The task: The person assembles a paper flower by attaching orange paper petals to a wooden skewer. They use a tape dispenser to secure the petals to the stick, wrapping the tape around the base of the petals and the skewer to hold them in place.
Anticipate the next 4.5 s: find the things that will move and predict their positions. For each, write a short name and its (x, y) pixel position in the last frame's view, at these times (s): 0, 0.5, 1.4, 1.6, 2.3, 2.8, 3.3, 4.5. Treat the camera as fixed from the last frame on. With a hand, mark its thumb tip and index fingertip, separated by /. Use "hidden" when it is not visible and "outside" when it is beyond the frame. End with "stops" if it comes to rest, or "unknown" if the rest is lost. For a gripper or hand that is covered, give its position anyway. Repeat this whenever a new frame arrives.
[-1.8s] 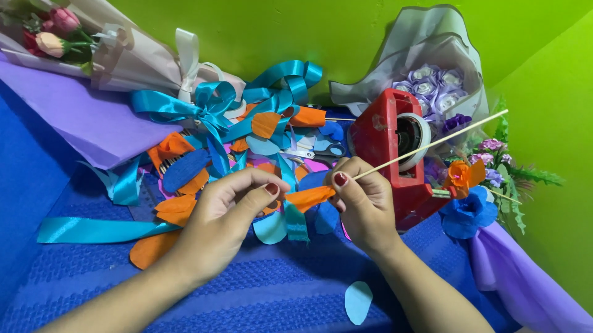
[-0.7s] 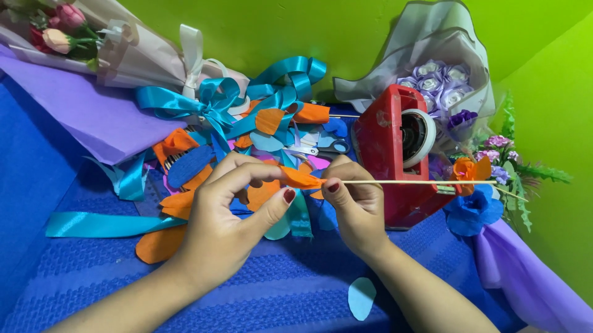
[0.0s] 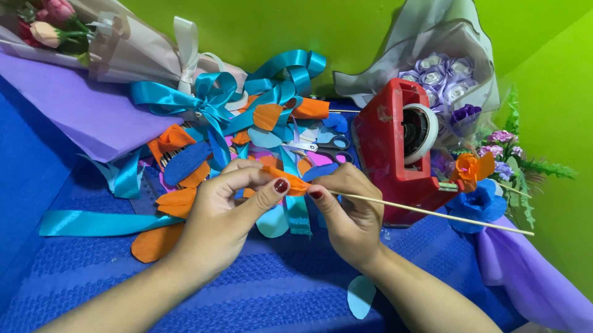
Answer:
wooden skewer with orange paper flower: (366, 199) (361, 215) (365, 185) (364, 181) (348, 165) (342, 168) (335, 174) (346, 175)
orange paper petal: (252, 193) (252, 193) (252, 193) (252, 193) (252, 193) (252, 193) (252, 193) (265, 201)
left hand: (283, 186)/(289, 182) (278, 181)/(281, 192) (286, 193)/(286, 179) (283, 190)/(287, 187) (275, 189)/(283, 180) (287, 200)/(283, 186) (286, 198)/(295, 190) (257, 193)/(255, 187)
right hand: (315, 188)/(309, 189) (303, 193)/(303, 187) (313, 180)/(308, 181) (316, 176)/(310, 182) (325, 164)/(320, 196) (316, 174)/(320, 201) (306, 190)/(320, 215) (371, 148)/(349, 171)

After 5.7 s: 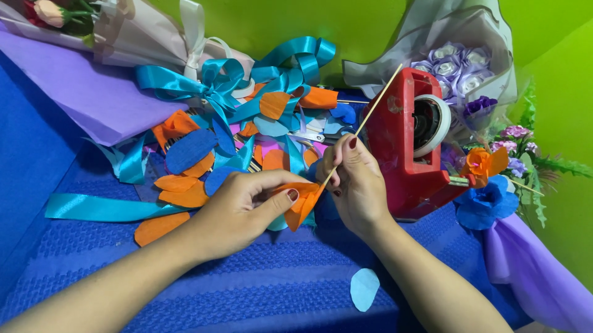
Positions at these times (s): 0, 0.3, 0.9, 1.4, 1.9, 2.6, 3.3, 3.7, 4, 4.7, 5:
wooden skewer with orange paper flower: (339, 162) (332, 167) (336, 163) (332, 165) (326, 167) (330, 166) (329, 162) (324, 163) (299, 143) (321, 157) (321, 151)
orange paper petal: (296, 195) (298, 194) (301, 189) (298, 212) (293, 220) (292, 218) (290, 221) (281, 222) (269, 210) (279, 224) (283, 221)
left hand: (292, 192)/(312, 188) (291, 192)/(313, 187) (295, 182)/(317, 178) (295, 186)/(313, 199) (305, 208)/(307, 214) (296, 202)/(302, 193) (302, 206)/(302, 207) (296, 203)/(292, 205) (281, 188)/(278, 188) (293, 203)/(290, 201) (295, 200)/(291, 199)
right hand: (352, 136)/(335, 161) (345, 138)/(328, 164) (348, 134)/(331, 157) (336, 141)/(327, 165) (324, 147)/(315, 172) (331, 144)/(321, 167) (328, 147)/(316, 170) (325, 150)/(306, 167) (461, 157)/(457, 161) (458, 193)/(452, 205) (450, 187)/(450, 206)

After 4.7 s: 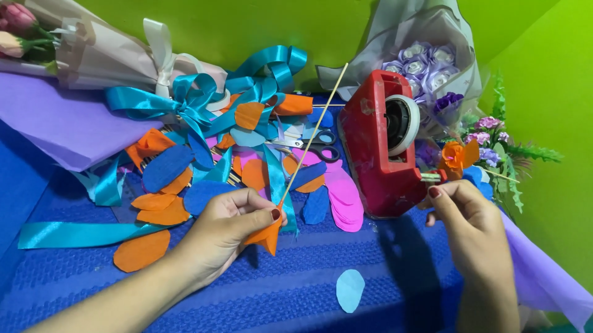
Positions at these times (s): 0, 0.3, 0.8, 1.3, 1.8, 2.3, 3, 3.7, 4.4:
wooden skewer with orange paper flower: (300, 165) (300, 159) (298, 146) (298, 148) (301, 163) (310, 181) (324, 172) (324, 153) (326, 162)
small piece of clear tape: hidden hidden (377, 226) (267, 196) (268, 192) hidden hidden hidden hidden
left hand: (276, 212)/(273, 210) (277, 209)/(274, 209) (263, 196)/(259, 192) (257, 188)/(247, 182) (263, 199)/(257, 213) (270, 241)/(265, 239) (273, 212)/(282, 198) (271, 201)/(279, 194) (270, 193)/(282, 200)
right hand: (435, 189)/(431, 201) (428, 183)/(430, 202) (390, 218)/(381, 226) (272, 190)/(263, 194) (267, 191)/(262, 200) (279, 203)/(293, 219) (289, 198)/(276, 190) (289, 199)/(281, 192) (285, 203)/(281, 198)

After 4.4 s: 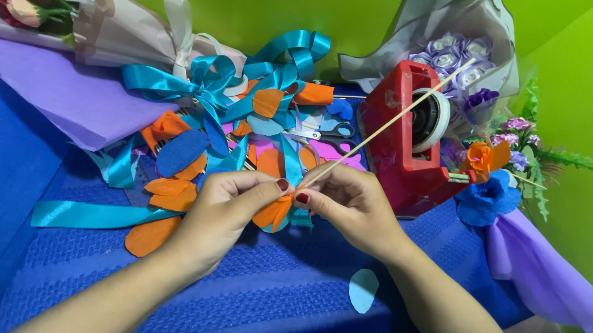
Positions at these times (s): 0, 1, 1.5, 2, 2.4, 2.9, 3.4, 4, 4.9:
wooden skewer with orange paper flower: (347, 155) (347, 152) (344, 156) (330, 158) (332, 160) (325, 160) (298, 162) (326, 184) (299, 154)
orange paper petal: (270, 163) (270, 163) (270, 163) (270, 163) (270, 163) (270, 163) (270, 163) (270, 163) (245, 140)
left hand: (285, 185)/(297, 193) (255, 163)/(291, 176) (276, 177)/(300, 189) (313, 225)/(306, 217) (304, 211)/(286, 188) (292, 199)/(296, 163) (255, 166)/(269, 156) (268, 172)/(255, 158) (252, 149)/(250, 128)
right hand: (302, 197)/(297, 191) (328, 171)/(320, 177) (323, 164)/(325, 192) (319, 157)/(320, 183) (319, 165)/(313, 179) (320, 155)/(314, 175) (312, 165)/(314, 136) (321, 160)/(326, 137) (319, 155)/(303, 138)

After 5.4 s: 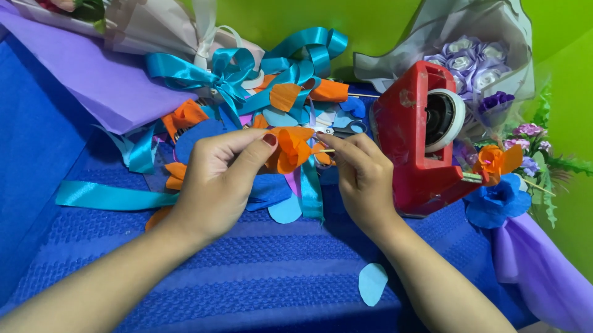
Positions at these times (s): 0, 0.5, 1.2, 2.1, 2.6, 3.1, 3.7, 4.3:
orange paper petal: (288, 142) (292, 151) (290, 144) (284, 145) (292, 140) (288, 161) (287, 143) (294, 149)
left hand: (271, 137)/(273, 172) (264, 133)/(296, 142) (262, 132)/(277, 146) (267, 131)/(284, 129) (261, 140)/(288, 134) (269, 128)/(294, 142) (271, 135)/(272, 140) (278, 152)/(293, 144)

